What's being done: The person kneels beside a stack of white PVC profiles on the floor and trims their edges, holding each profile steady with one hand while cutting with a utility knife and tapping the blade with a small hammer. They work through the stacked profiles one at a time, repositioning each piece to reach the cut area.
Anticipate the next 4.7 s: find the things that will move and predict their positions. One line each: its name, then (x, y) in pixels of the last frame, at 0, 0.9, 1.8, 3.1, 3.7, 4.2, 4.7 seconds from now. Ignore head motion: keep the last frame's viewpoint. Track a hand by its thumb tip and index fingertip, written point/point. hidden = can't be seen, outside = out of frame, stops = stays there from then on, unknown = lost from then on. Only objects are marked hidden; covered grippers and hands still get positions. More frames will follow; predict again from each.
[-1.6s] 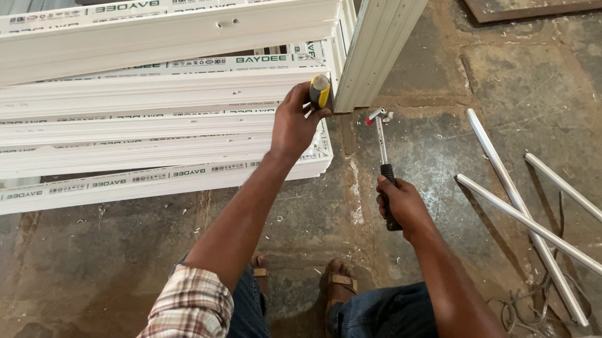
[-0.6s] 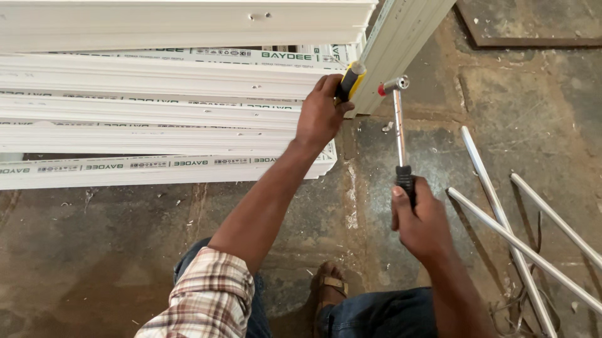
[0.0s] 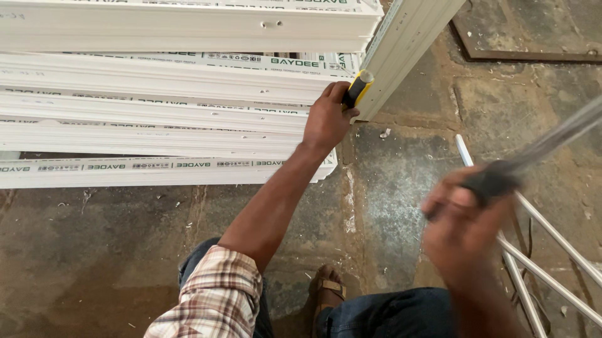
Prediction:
chisel with yellow and black handle: (355, 93) (352, 98) (342, 113) (351, 120) (357, 124) (349, 124) (356, 123)
small hammer with red tip and black grip: (536, 152) (469, 155) (417, 197) (508, 190) (521, 224) (453, 181) (430, 189)
left hand: (356, 111)/(350, 88) (357, 115)/(351, 93) (349, 128)/(347, 107) (353, 134)/(353, 112) (355, 137)/(356, 120) (348, 139)/(350, 119) (353, 135)/(355, 119)
right hand: (432, 163)/(438, 159) (439, 196)/(436, 198) (412, 205)/(406, 216) (450, 227)/(450, 228) (436, 248)/(431, 232) (426, 215)/(428, 220) (389, 220)/(398, 218)

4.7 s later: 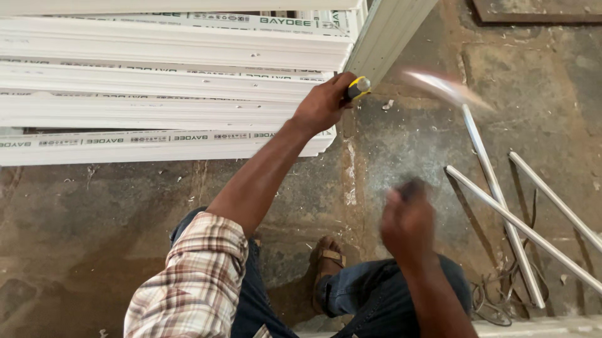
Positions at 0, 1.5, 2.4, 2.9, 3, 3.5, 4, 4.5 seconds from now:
chisel with yellow and black handle: (355, 90) (325, 100) (343, 121) (324, 93) (320, 99) (319, 119) (314, 130) (305, 135)
small hammer with red tip and black grip: (428, 155) (425, 153) (397, 158) (415, 149) (411, 149) (395, 149) (377, 158) (404, 154)
left hand: (351, 103)/(353, 86) (336, 110)/(329, 91) (346, 116)/(351, 102) (334, 106)/(328, 89) (331, 109)/(326, 92) (329, 123)/(324, 109) (321, 135)/(321, 122) (314, 139)/(312, 127)
right hand: (385, 187)/(395, 186) (413, 169)/(406, 180) (389, 186)/(399, 184) (402, 173)/(400, 185) (398, 173)/(399, 183) (386, 175)/(390, 182) (368, 188)/(378, 185) (387, 182)/(397, 187)

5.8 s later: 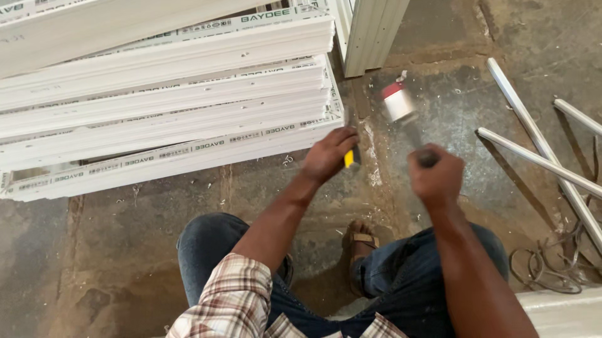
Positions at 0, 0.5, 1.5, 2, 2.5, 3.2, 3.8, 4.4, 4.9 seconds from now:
chisel with yellow and black handle: (351, 150) (335, 68) (354, 55) (362, 59) (357, 57) (355, 50) (358, 49) (358, 51) (355, 56)
small hammer with red tip and black grip: (416, 139) (455, 129) (434, 132) (430, 134) (429, 135) (414, 138) (431, 72) (437, 70) (421, 70)
left hand: (346, 150)/(356, 138) (344, 84)/(331, 57) (354, 72)/(352, 42) (363, 76)/(359, 43) (357, 73)/(354, 43) (356, 68)/(351, 42) (356, 66)/(353, 43) (356, 70)/(352, 46) (355, 71)/(352, 50)
right hand: (414, 151)/(417, 154) (425, 143)/(431, 155) (410, 153)/(418, 165) (407, 154)/(415, 164) (408, 155)/(413, 165) (408, 159)/(409, 163) (411, 108)/(414, 111) (420, 93)/(420, 101) (404, 100)/(411, 107)

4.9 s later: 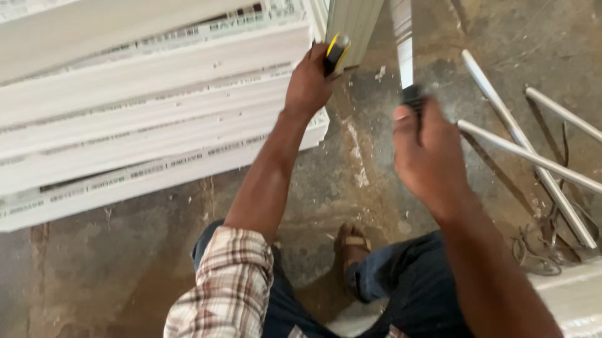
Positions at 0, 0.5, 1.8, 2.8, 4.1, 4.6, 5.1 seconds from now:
chisel with yellow and black handle: (333, 57) (333, 57) (283, 122) (281, 124) (285, 129) stops
small hammer with red tip and black grip: (407, 75) (383, 95) (411, 132) (397, 135) (324, 184) (316, 211) (331, 176)
left hand: (335, 73)/(329, 51) (335, 75)/(329, 50) (294, 128)/(290, 119) (293, 127)/(287, 119) (298, 130)/(292, 124) stops
right hand: (391, 108)/(398, 114) (374, 120)/(392, 125) (407, 136)/(398, 150) (393, 140)/(388, 154) (340, 184)/(352, 184) (338, 198)/(337, 188) (350, 180)/(357, 182)

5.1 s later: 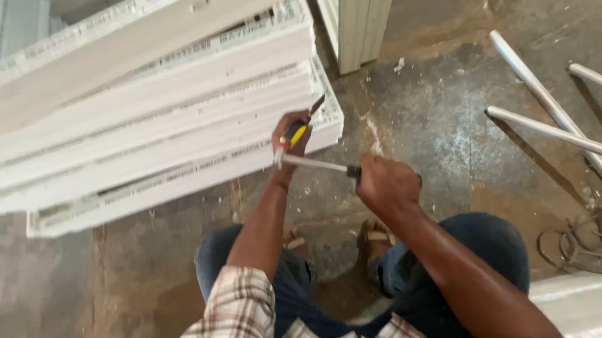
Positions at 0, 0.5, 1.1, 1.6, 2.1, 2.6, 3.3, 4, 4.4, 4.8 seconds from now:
chisel with yellow and black handle: (299, 129) (332, 143) (338, 180) (337, 181) (333, 180) (332, 179) (334, 182) (299, 107) (298, 106) (305, 112)
small hammer with red tip and black grip: (343, 169) (425, 117) (365, 126) (358, 126) (355, 123) (361, 113) (361, 107) (411, 97) (408, 97) (402, 99)
left hand: (310, 126)/(305, 118) (338, 141)/(344, 131) (331, 193)/(344, 173) (327, 188)/(346, 174) (324, 190)/(340, 176) (326, 187)/(336, 179) (324, 191)/(337, 182) (312, 115)/(305, 99) (312, 114)/(305, 98) (316, 118)/(310, 102)
right hand: (363, 172)/(370, 174) (409, 140)/(413, 146) (359, 133)/(360, 146) (351, 127)/(350, 137) (350, 121)/(348, 131) (350, 118)/(350, 126) (350, 115)/(354, 123) (403, 100)/(400, 109) (400, 102)/(398, 112) (396, 104)/(393, 113)

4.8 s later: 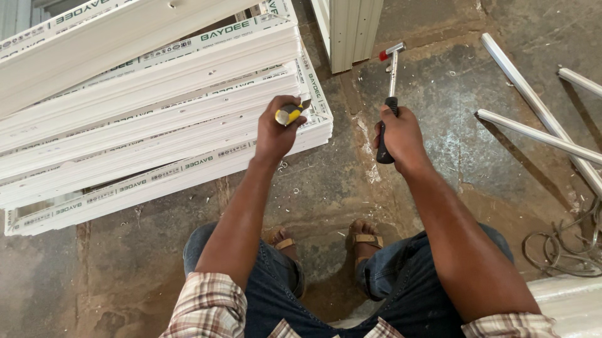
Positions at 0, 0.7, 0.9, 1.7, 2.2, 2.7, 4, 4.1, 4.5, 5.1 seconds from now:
chisel with yellow and black handle: (293, 113) (301, 117) (310, 112) (300, 110) (296, 105) (299, 95) (340, 147) (338, 143) (334, 139) (299, 130)
small hammer with red tip and black grip: (391, 101) (376, 104) (343, 150) (370, 155) (379, 145) (412, 136) (420, 133) (419, 133) (417, 133) (348, 176)
left hand: (304, 119)/(297, 103) (311, 118)/(305, 104) (313, 119)/(317, 104) (311, 114)/(306, 99) (310, 109)/(300, 96) (317, 102)/(305, 87) (336, 151)/(350, 141) (336, 150)/(349, 139) (330, 145)/(342, 132) (299, 128)/(305, 120)
right hand: (384, 106)/(382, 116) (374, 145)/(382, 137) (359, 172)/(367, 160) (379, 176)/(391, 169) (375, 172)/(388, 162) (405, 144)/(406, 150) (412, 137)/(413, 142) (411, 138)/(412, 143) (408, 138)/(410, 142) (356, 182)/(372, 181)

